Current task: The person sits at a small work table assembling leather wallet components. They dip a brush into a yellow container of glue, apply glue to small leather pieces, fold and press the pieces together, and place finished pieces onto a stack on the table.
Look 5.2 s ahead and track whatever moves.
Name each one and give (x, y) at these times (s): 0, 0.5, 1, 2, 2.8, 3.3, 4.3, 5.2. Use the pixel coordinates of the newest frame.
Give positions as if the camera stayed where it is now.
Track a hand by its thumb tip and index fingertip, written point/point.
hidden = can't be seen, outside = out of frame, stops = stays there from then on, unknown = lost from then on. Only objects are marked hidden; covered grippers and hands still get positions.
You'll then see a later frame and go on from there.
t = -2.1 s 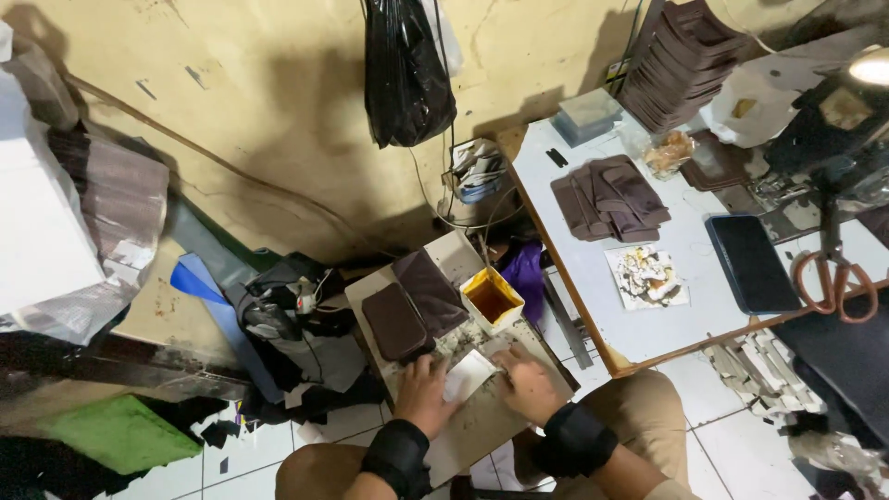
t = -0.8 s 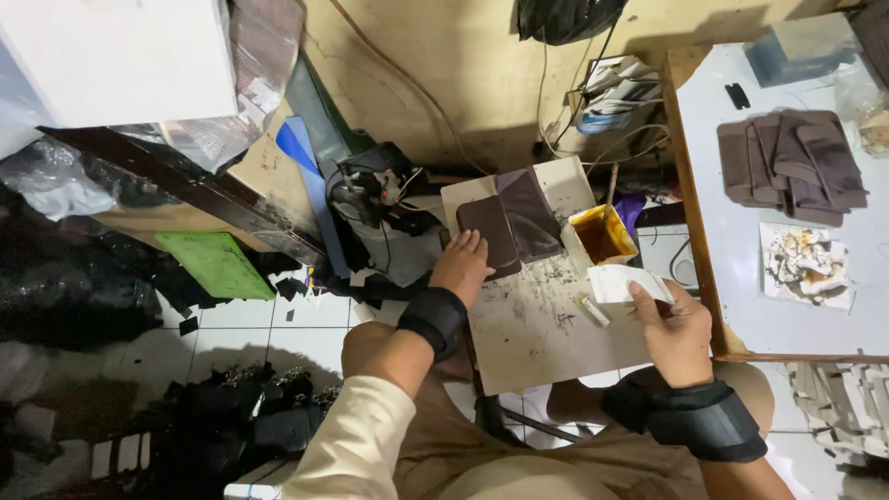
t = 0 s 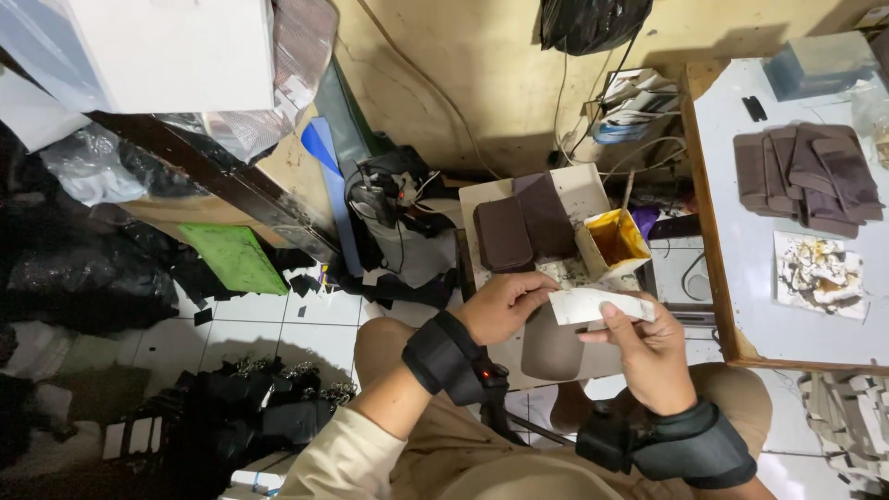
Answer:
white paper strip: (600, 306) (618, 303) (604, 313) (600, 317) (591, 318) (588, 317) (550, 324) (555, 320)
brown slotted leather piece: (551, 344) (557, 331) (553, 335) (543, 335) (538, 333) (539, 333) (521, 336) (522, 334)
small white glue applicator: hidden hidden hidden hidden hidden hidden (610, 321) (615, 271)
left hand: (544, 295)/(558, 292) (550, 340)/(565, 315) (547, 337)/(556, 295) (550, 330)/(551, 299) (537, 329)/(552, 300) (526, 338)/(539, 302) (515, 330)/(514, 314) (509, 318)/(508, 307)
right hand: (608, 312)/(602, 301) (626, 314)/(634, 303) (604, 328)/(615, 301) (594, 323)/(603, 307) (593, 331)/(592, 309) (587, 332)/(593, 303) (610, 335)/(617, 322) (629, 282)/(612, 275)

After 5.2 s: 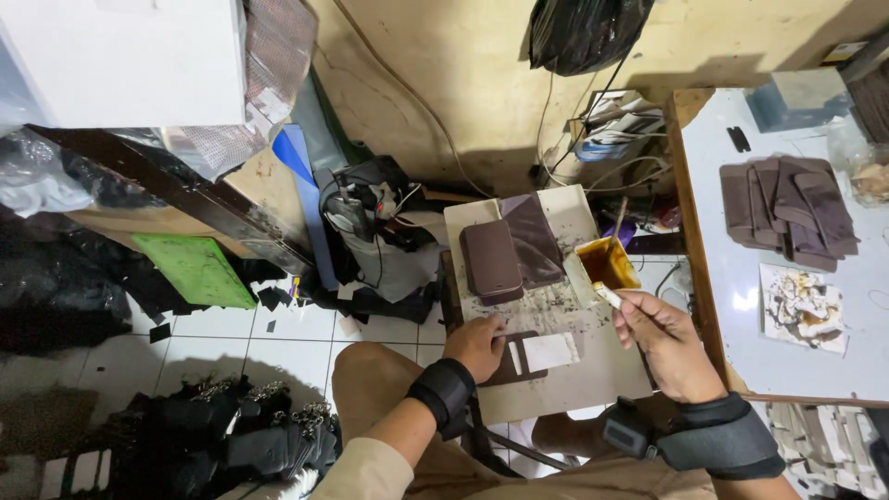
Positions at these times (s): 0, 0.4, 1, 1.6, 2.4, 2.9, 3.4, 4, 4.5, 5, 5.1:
small white glue applicator: (611, 297) (591, 308) (571, 325) (574, 342) (574, 341) (570, 342) stops
left hand: (499, 341)/(498, 329) (547, 340)/(534, 304) (576, 332)/(583, 321) (570, 335)/(582, 328) (576, 346)/(568, 351) (556, 318)/(557, 343) (572, 343)/(568, 331) (542, 308)/(573, 332) (575, 342)/(578, 323) (551, 320)/(563, 329) (548, 326)/(541, 294)
right hand: (627, 311)/(609, 303) (607, 320)/(588, 322) (583, 339)/(569, 351) (585, 345)/(563, 354) (577, 354)/(555, 377) (575, 355)/(556, 385) (564, 361)/(558, 380) (565, 358)/(566, 340) (569, 368)/(559, 350) (566, 365)/(569, 343) (568, 364)/(571, 343)

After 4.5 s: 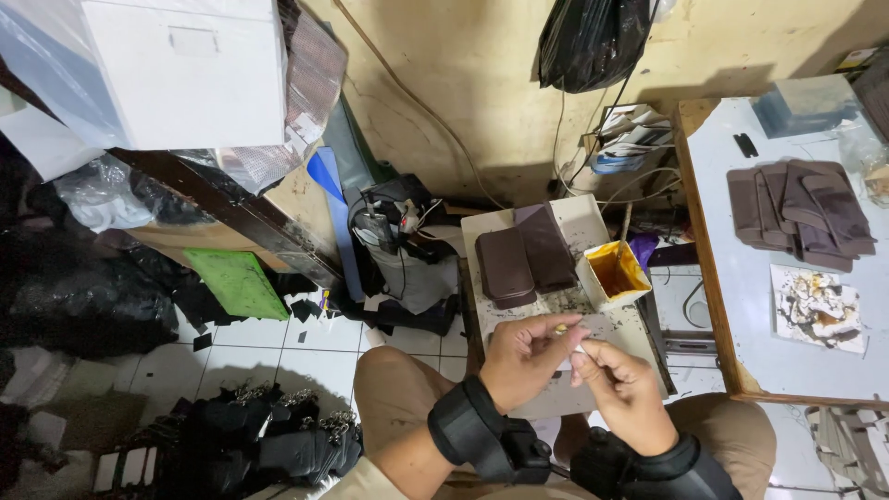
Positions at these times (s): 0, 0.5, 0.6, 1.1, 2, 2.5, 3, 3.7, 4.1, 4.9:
small white glue applicator: (576, 346) (574, 348) (575, 347) (581, 353) (579, 357) (583, 358) (583, 351) (648, 346) (829, 335) (794, 349)
left hand: (579, 341)/(582, 323) (555, 319)/(567, 329) (552, 326)/(546, 296) (572, 339)/(565, 300) (570, 353)/(562, 299) (572, 354)/(570, 327) (574, 339)/(568, 319) (591, 331)/(585, 284) (736, 387)/(729, 299) (744, 381)/(760, 285)
right hand: (575, 369)/(566, 352) (572, 366)/(574, 344) (574, 364)/(576, 343) (574, 364)/(578, 352) (582, 370)/(568, 360) (587, 372)/(574, 359) (592, 371)/(579, 359) (664, 368)/(643, 366) (831, 353)/(829, 361) (796, 365)/(796, 371)

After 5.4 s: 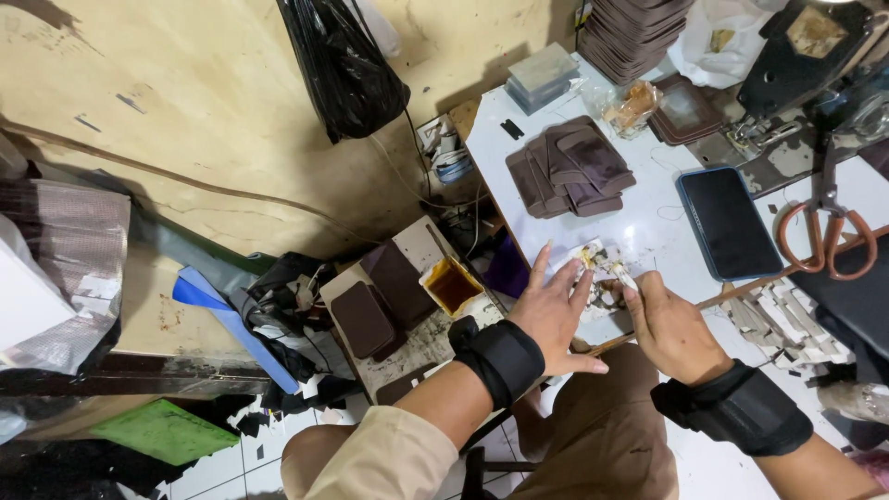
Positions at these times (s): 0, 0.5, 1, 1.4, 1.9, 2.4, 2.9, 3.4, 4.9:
small white glue applicator: (626, 281) (631, 282) (632, 280) (634, 283) (631, 287) (631, 287) (640, 284) (692, 315) (397, 345)
left hand: (610, 367)/(587, 273) (609, 290)/(562, 221) (598, 287)/(554, 250) (586, 278)/(553, 260) (572, 259)/(553, 257) (588, 316)/(555, 247) (586, 306)/(583, 268) (572, 288)/(593, 241) (436, 437)/(451, 395)
right hand: (627, 293)/(639, 301) (629, 292)/(637, 301) (634, 292)/(636, 300) (635, 293)/(641, 305) (630, 295)/(636, 304) (631, 297)/(638, 305) (642, 297)/(638, 289) (688, 328)/(664, 306) (425, 373)/(402, 347)

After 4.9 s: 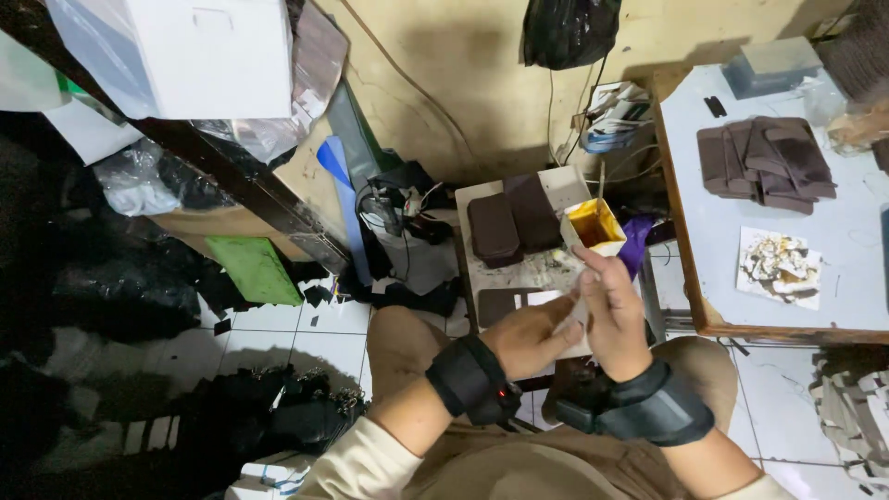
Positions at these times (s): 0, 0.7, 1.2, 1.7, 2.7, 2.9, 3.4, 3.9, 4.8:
small white glue applicator: (571, 239) (617, 240) (606, 244) (603, 245) (532, 291) (531, 293) (527, 297) (528, 299) (530, 324)
left hand: (578, 325)/(578, 312) (513, 326)/(504, 296) (501, 328)/(496, 304) (501, 328)/(494, 306) (510, 333)/(499, 308) (514, 327)/(498, 309) (519, 338)/(500, 311) (522, 340)/(500, 312) (514, 344)/(502, 311)
right hand: (586, 272)/(574, 244) (618, 242)/(623, 233) (606, 250)/(608, 237) (601, 252)/(602, 241) (534, 296)/(528, 284) (530, 296)/(529, 288) (529, 299)/(526, 291) (532, 303)/(527, 296) (535, 326)/(529, 316)

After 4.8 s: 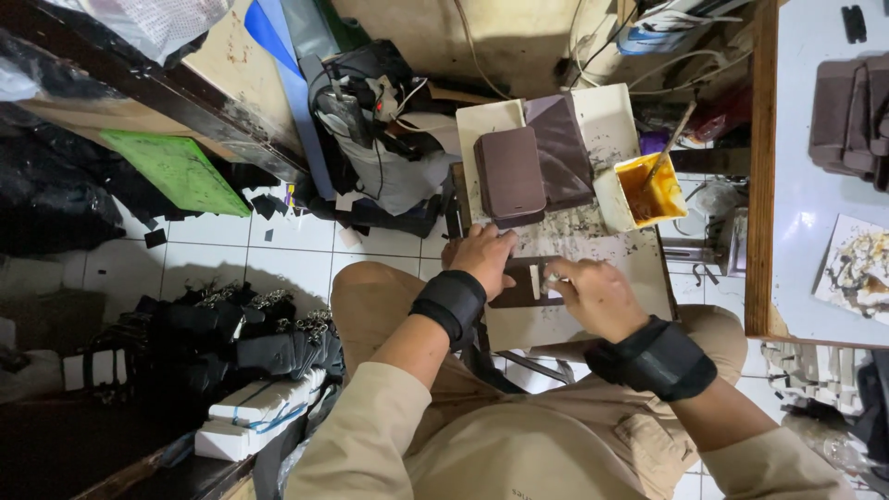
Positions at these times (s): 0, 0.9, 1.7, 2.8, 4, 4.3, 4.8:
white paper strip: (551, 283) (551, 283) (551, 283) (551, 283) (551, 283) (577, 263) (568, 264)
small white glue applicator: (550, 282) (646, 205) (654, 188) (555, 287) (553, 284) (627, 225) (644, 175)
left hand: (517, 288)/(506, 253) (515, 281)/(510, 247) (513, 280)/(510, 241) (514, 276)/(516, 230) (524, 276)/(512, 242) (520, 268)/(514, 235) (516, 278)/(499, 243)
right hand: (556, 285)/(550, 272) (652, 217)/(649, 203) (658, 186)/(656, 173) (558, 291)/(554, 284) (560, 292)/(557, 284) (633, 233)/(631, 217) (646, 180)/(647, 165)

